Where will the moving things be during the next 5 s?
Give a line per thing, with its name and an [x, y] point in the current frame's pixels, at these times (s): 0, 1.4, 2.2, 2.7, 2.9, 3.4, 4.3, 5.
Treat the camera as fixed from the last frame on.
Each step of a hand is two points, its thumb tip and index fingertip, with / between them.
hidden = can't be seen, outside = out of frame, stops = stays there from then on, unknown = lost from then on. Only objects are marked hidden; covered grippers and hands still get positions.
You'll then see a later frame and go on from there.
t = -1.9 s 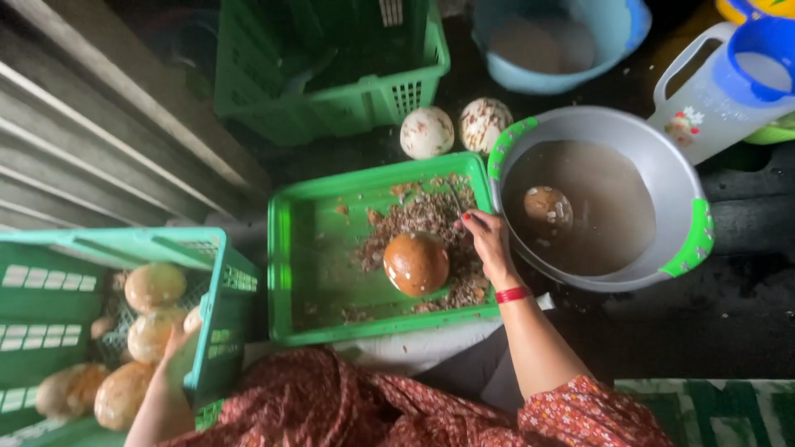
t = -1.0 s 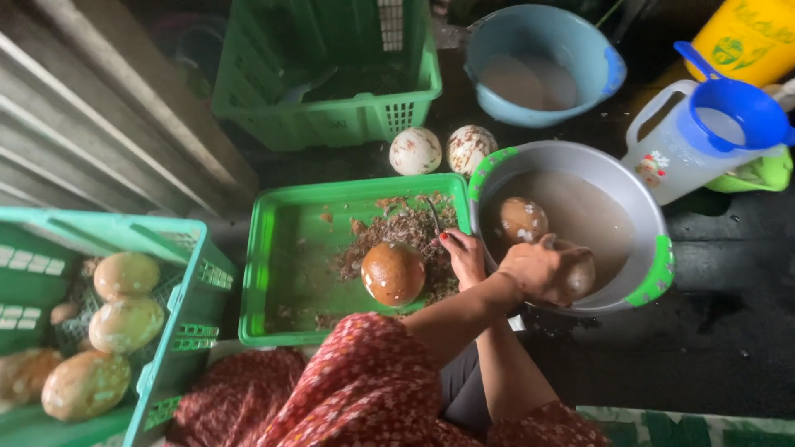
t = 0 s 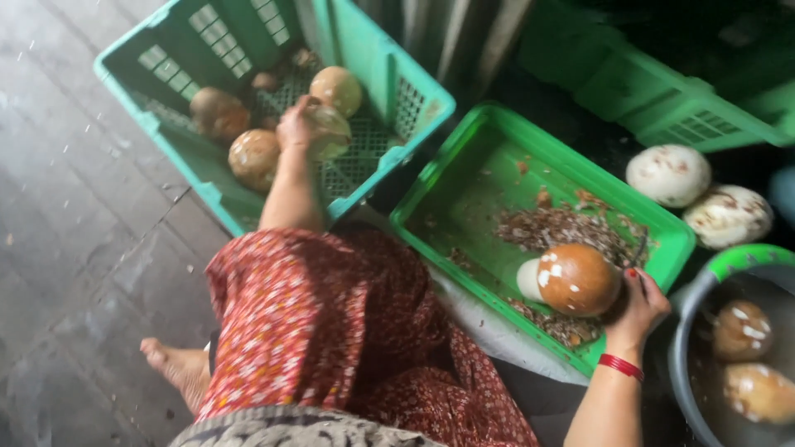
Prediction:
brown shelled coconut, partly peeled: [578, 279] [569, 273] [566, 276] [574, 289] [574, 287] [560, 281] stops
dark metal peeler: [637, 255] hidden [567, 267] [618, 254] [626, 255] [565, 273] [588, 277] [581, 266]
tan shelled coconut with a hole: [323, 132] [741, 403] stops
left hand: [345, 140]/[322, 106] [574, 320]/[585, 231] [566, 309]/[589, 262] [557, 326]/[598, 263] [565, 328]/[596, 268] [559, 314]/[573, 260] [576, 303]/[582, 260] [575, 296]/[573, 267]
right hand: [629, 273]/[626, 271] [597, 280]/[594, 282] [576, 284]/[577, 278] [607, 254]/[599, 260] [619, 262]/[610, 268] [573, 291]/[574, 285] [587, 285]/[584, 282] [585, 283]/[587, 274]

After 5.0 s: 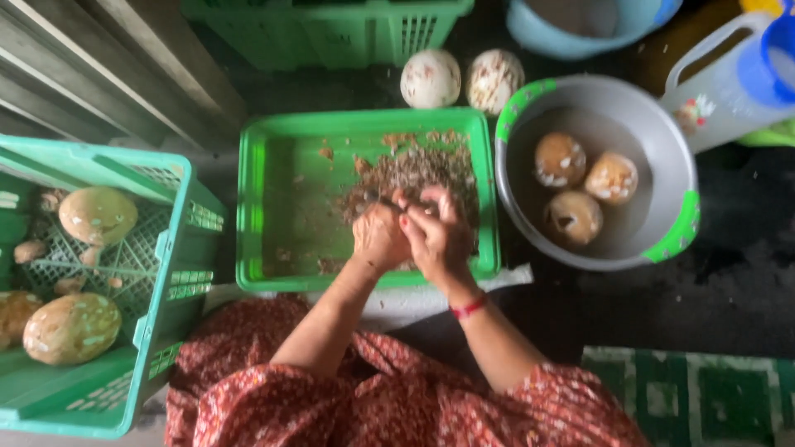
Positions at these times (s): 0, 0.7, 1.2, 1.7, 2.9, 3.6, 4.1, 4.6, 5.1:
brown shelled coconut, partly peeled: [405, 223] [413, 217] [404, 220] [412, 218] [406, 214] [413, 212] [414, 209] [407, 208] [416, 215]
dark metal peeler: [391, 206] [427, 170] [388, 210] hidden hidden [430, 161] [419, 165] stops
left hand: [418, 228]/[403, 204] [437, 252]/[410, 193] [425, 242]/[410, 195] [432, 254]/[402, 184] [433, 246]/[392, 169] [432, 249]/[410, 179] [433, 249]/[406, 185] [413, 232]/[402, 200] [426, 254]/[413, 186]
right hand: [404, 217]/[401, 208] [426, 179]/[420, 177] [400, 223]/[402, 215] [425, 207]/[428, 215] [422, 206]/[427, 212] [419, 171]/[416, 174] [423, 179]/[420, 181] [402, 208]/[408, 207] [423, 175]/[422, 173]

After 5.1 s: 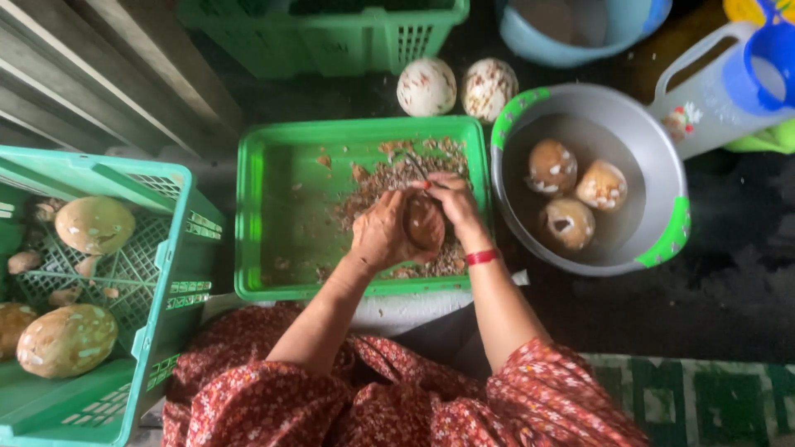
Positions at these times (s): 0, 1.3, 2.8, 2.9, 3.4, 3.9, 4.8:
dark metal peeler: [419, 170] [422, 173] hidden [431, 172] [431, 171] [414, 170] [418, 189]
left hand: [427, 261]/[414, 194] [435, 256]/[414, 197] [429, 240]/[407, 212] [441, 261]/[417, 194] [441, 251]/[411, 191] [439, 253]/[414, 193] [430, 267]/[398, 209]
right hand: [423, 183]/[422, 182] [420, 187]/[418, 189] [405, 220]/[413, 223] [432, 186]/[432, 187] [433, 188]/[426, 187] [421, 190]/[424, 186] [420, 195]/[416, 202]

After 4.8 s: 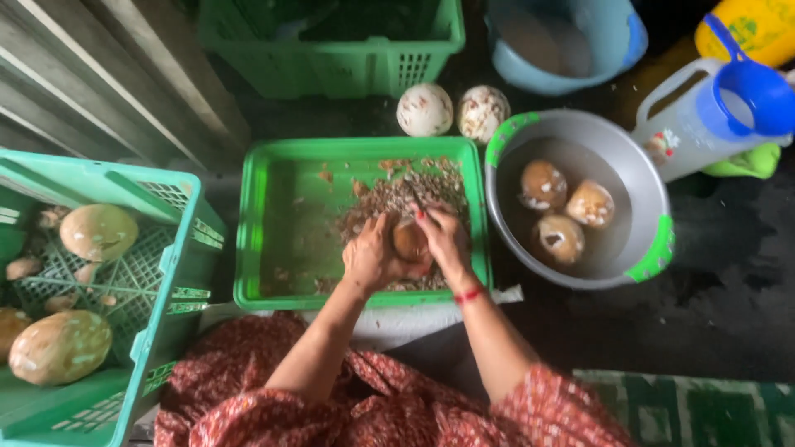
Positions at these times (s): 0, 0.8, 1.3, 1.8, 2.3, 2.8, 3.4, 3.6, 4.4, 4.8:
dark metal peeler: [416, 201] [408, 218] [414, 200] [420, 183] [418, 189] [415, 195] [421, 191] [423, 189] [417, 188] [414, 187]
left hand: [427, 276]/[396, 220] [430, 282]/[401, 222] [415, 260]/[396, 217] [421, 276]/[414, 210] [422, 263]/[415, 210] [424, 262]/[413, 206] [407, 253]/[396, 224] [429, 279]/[412, 212] [424, 249]/[407, 206] [420, 263]/[405, 209]
right hand: [418, 207]/[413, 214] [406, 231]/[411, 236] [397, 227]/[396, 222] [425, 197]/[425, 201] [427, 219]/[422, 222] [427, 199]/[419, 197] [392, 227]/[392, 225] [424, 202]/[416, 203] [411, 213]/[415, 223] [434, 210]/[433, 195]

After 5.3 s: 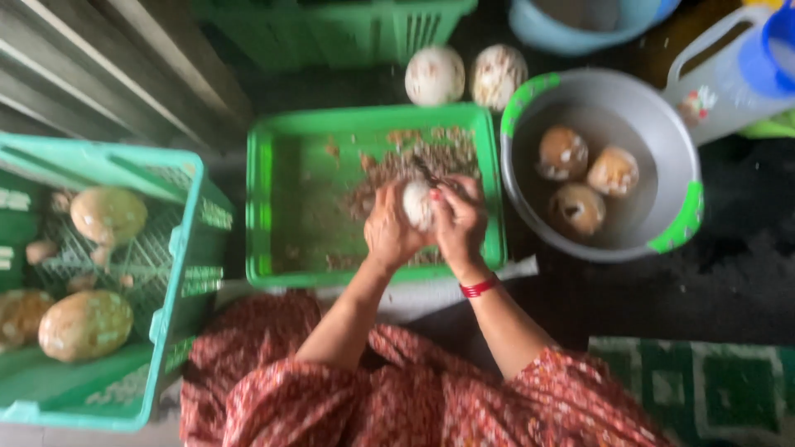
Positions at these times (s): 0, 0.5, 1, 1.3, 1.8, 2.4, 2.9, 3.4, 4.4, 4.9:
brown shelled coconut, partly peeled: [416, 209] [424, 216] [421, 210] [419, 209] [426, 218] [417, 220] [424, 226] [419, 223] [413, 217] [421, 213]
dark metal peeler: [426, 174] [444, 166] [450, 172] [444, 169] [434, 164] hidden hidden [429, 177] [412, 167] [434, 161]
left hand: [438, 234]/[408, 182] [423, 241]/[440, 190] [432, 248]/[408, 176] [442, 231]/[416, 180] [435, 251]/[428, 184] [437, 256]/[422, 189] [412, 221]/[416, 188] [444, 257]/[417, 194] [436, 242]/[402, 193] [444, 247]/[415, 187]
right hand: [432, 193]/[434, 190] [452, 176]/[447, 180] [457, 187]/[449, 189] [422, 186]/[427, 190] [437, 176]/[431, 173] [429, 178]/[430, 173] [436, 186]/[429, 181] [426, 188]/[420, 195] [419, 179]/[430, 171] [437, 181]/[429, 180]

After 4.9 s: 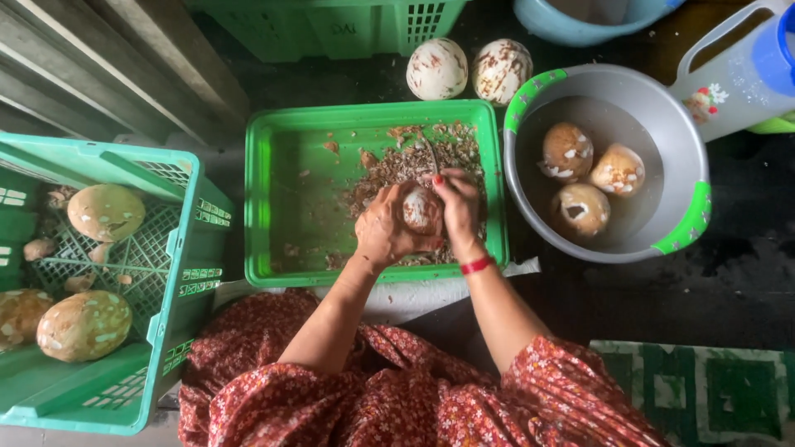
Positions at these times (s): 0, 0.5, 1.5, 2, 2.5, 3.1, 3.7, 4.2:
dark metal peeler: [432, 159] [416, 173] [408, 193] [403, 203] [434, 162] [414, 184] [393, 209] hidden
left hand: [442, 248]/[414, 185] [441, 253]/[412, 191] [448, 250]/[394, 178] [441, 235]/[424, 179] [447, 241]/[423, 183] [439, 236]/[407, 181] [436, 227]/[420, 173] [443, 240]/[421, 176]
right hand: [435, 179]/[427, 179] [421, 186]/[421, 187] [439, 199]/[440, 202] [415, 213]/[414, 213] [428, 175]/[427, 177] [425, 199]/[426, 203] [407, 220]/[405, 206] [435, 168]/[431, 174]

